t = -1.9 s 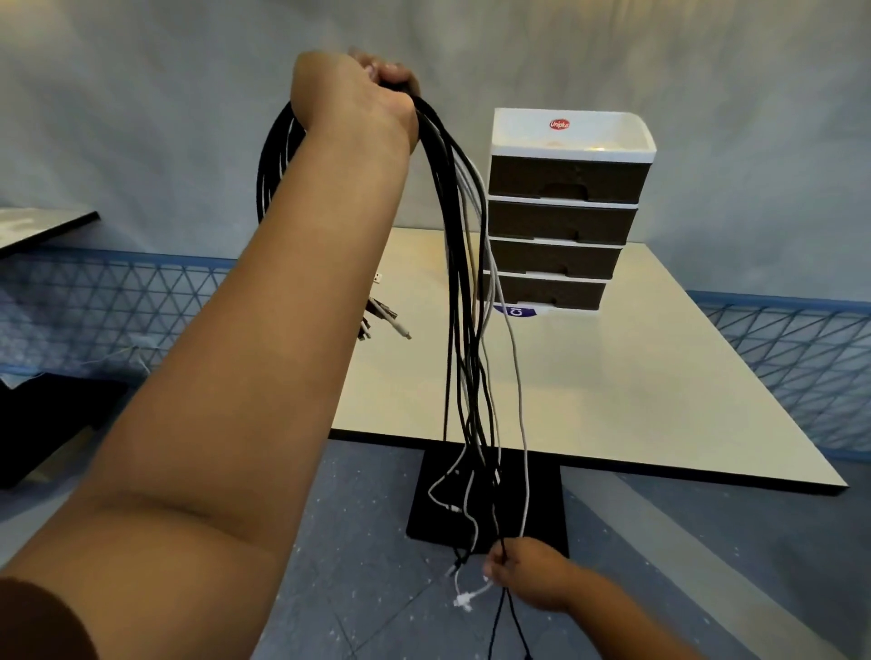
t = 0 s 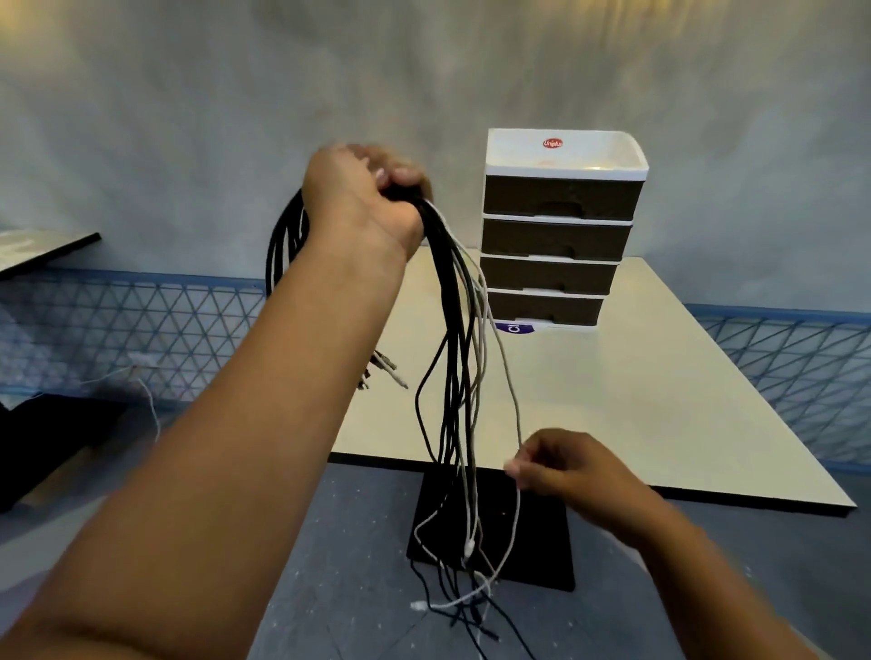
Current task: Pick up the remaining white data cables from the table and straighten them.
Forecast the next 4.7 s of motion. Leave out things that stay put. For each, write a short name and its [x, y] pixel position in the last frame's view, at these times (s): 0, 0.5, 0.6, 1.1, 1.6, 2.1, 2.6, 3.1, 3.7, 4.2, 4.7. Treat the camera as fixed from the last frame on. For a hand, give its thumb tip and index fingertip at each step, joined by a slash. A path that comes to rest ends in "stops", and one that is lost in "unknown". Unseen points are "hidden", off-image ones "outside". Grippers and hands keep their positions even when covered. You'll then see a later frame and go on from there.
bundle of black and white data cables: hidden [483, 335] [477, 339] [455, 337] [466, 323] [495, 299] [532, 280] [556, 323] [452, 328] [402, 389] [395, 416]

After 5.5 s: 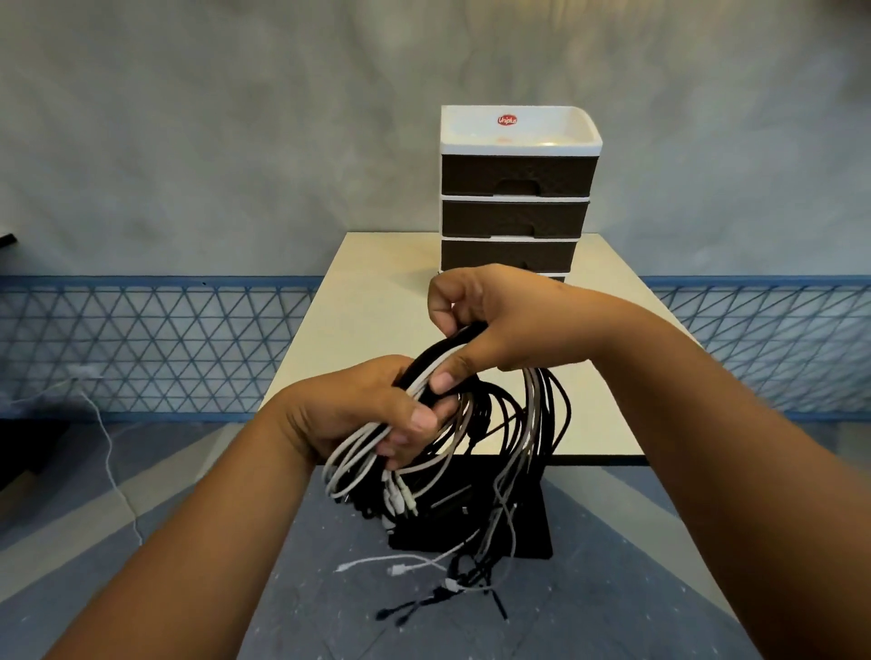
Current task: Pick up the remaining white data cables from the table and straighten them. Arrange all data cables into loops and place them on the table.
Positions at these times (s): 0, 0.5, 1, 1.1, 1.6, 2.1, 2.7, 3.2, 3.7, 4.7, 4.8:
bundle of black and white data cables: [442, 429] [458, 401] [426, 302] [426, 293] [403, 316] [411, 411] [437, 469] [440, 464] [441, 454] [460, 499] [466, 510]
left hand: [451, 422]/[444, 418] [445, 381]/[446, 366] [413, 244]/[398, 244] [414, 231]/[397, 225] [396, 236]/[413, 262] [453, 354]/[435, 375] [431, 346]/[503, 415] [456, 431]/[460, 437] [459, 398]/[457, 405] [491, 484]/[517, 471] [490, 495]/[516, 488]
right hand: [431, 387]/[455, 335] [516, 361]/[491, 355] [485, 422]/[502, 447] [474, 428]/[486, 446] [447, 458]/[458, 466] [445, 453]/[445, 428] [469, 444]/[466, 408] [481, 398]/[470, 378] [520, 353]/[517, 364] [485, 454]/[466, 331] [505, 525]/[442, 375]

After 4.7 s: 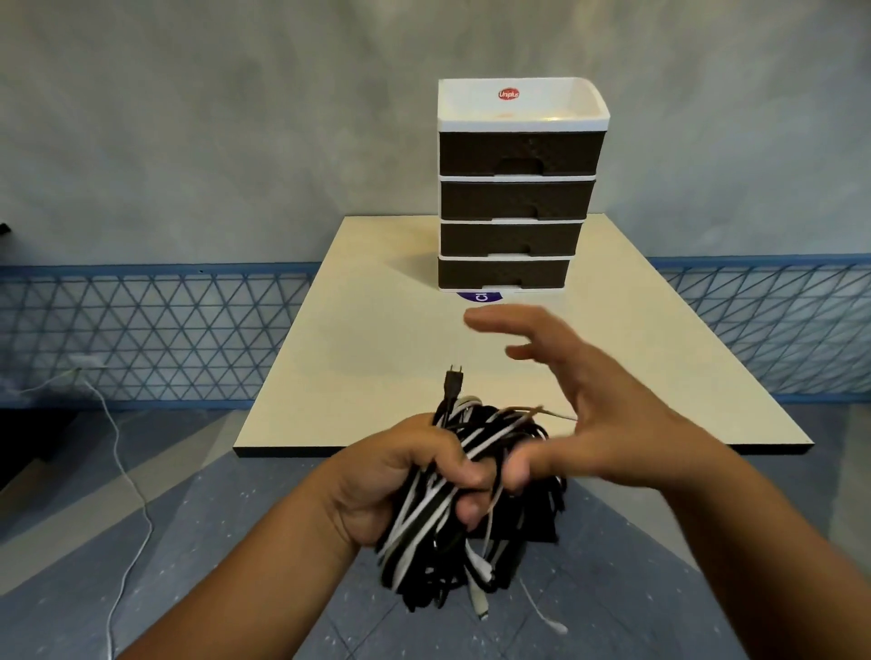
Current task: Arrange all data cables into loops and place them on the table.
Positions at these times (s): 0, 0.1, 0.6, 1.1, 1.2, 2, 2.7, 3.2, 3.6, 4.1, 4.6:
bundle of black and white data cables: [456, 504] [463, 516] [478, 450] [476, 364] [471, 348] [377, 324] [373, 330] [383, 338] [378, 334] [477, 406] [489, 383]
left hand: [488, 489]/[517, 473] [487, 502]/[516, 493] [481, 435]/[505, 428] [478, 333]/[485, 309] [465, 318]/[469, 298] [357, 293]/[335, 298] [356, 298]/[333, 307] [362, 308]/[348, 308] [362, 301]/[340, 304] [484, 386]/[488, 372] [471, 360]/[480, 345]
right hand: [482, 458]/[462, 323] [505, 530]/[437, 370] [490, 398]/[468, 361] [482, 313]/[470, 292] [487, 327]/[471, 281] [533, 391]/[521, 393] [592, 345]/[587, 351] [582, 339]/[567, 346] [614, 347]/[606, 349] [547, 307]/[538, 292] [534, 345]/[506, 322]

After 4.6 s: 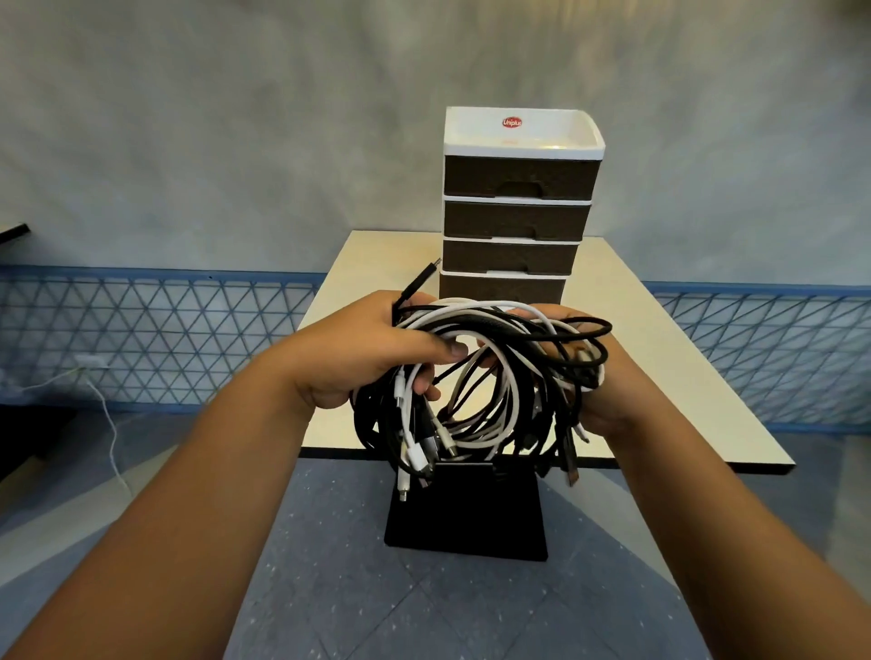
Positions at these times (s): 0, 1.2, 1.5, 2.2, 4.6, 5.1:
bundle of black and white data cables: [476, 384] [450, 381] [447, 387] [446, 398] [508, 373] [494, 377]
left hand: [461, 362]/[470, 349] [436, 360]/[437, 341] [435, 369]/[436, 348] [435, 388]/[449, 374] [477, 343]/[491, 342] [471, 349]/[474, 345]
right hand: [517, 349]/[495, 329] [461, 349]/[446, 358] [446, 363]/[434, 358] [448, 376]/[434, 387] unknown

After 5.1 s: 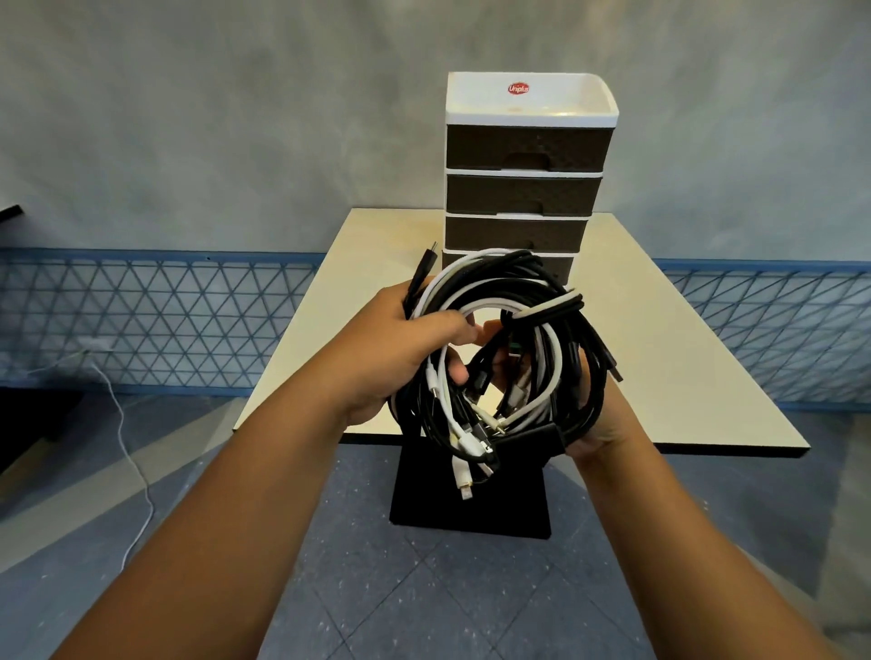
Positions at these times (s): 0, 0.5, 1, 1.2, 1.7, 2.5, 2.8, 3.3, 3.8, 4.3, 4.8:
bundle of black and white data cables: [499, 361] [485, 382] [472, 376] [467, 378] [462, 369] [431, 384] [433, 379] [438, 383] [434, 382] [427, 350] [391, 332]
left hand: [476, 331]/[479, 327] [462, 357]/[469, 354] [442, 350]/[450, 341] [439, 356]/[449, 348] [428, 350]/[441, 343] [413, 369]/[416, 366] [423, 360]/[419, 351] [440, 357]/[434, 354] [433, 353]/[425, 348] [407, 318]/[403, 333] [380, 296]/[373, 303]
right hand: [530, 326]/[528, 363] [517, 338]/[470, 347] [517, 339]/[475, 333] [505, 342]/[460, 343] [500, 326]/[468, 334] [499, 326]/[507, 363] [428, 387]/[427, 399] [438, 378]/[433, 400] [439, 372]/[430, 395] [432, 376]/[450, 395] [435, 384]/[459, 365]

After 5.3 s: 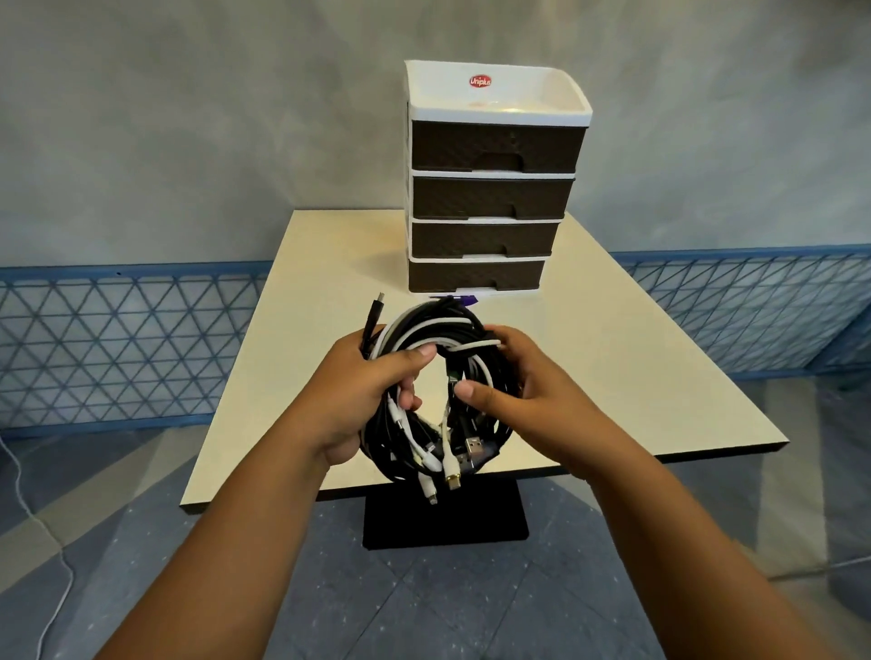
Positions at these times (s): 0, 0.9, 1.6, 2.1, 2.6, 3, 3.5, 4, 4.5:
bundle of black and white data cables: [438, 392] [481, 383] [476, 383] stops
left hand: [429, 350]/[416, 363] [468, 329]/[465, 367] [440, 338]/[442, 339] [452, 338]/[453, 340] [441, 335]/[455, 342] [459, 336]/[461, 340] [452, 330]/[458, 341] [443, 334]/[461, 351] [445, 337]/[456, 347]
right hand: [457, 383]/[468, 331] [468, 326]/[453, 320] [471, 338]/[461, 332] [467, 337]/[458, 331] [465, 336]/[458, 329] [465, 332]/[461, 329] [462, 333]/[460, 326] [463, 335]/[460, 328] [454, 342]/[456, 343]

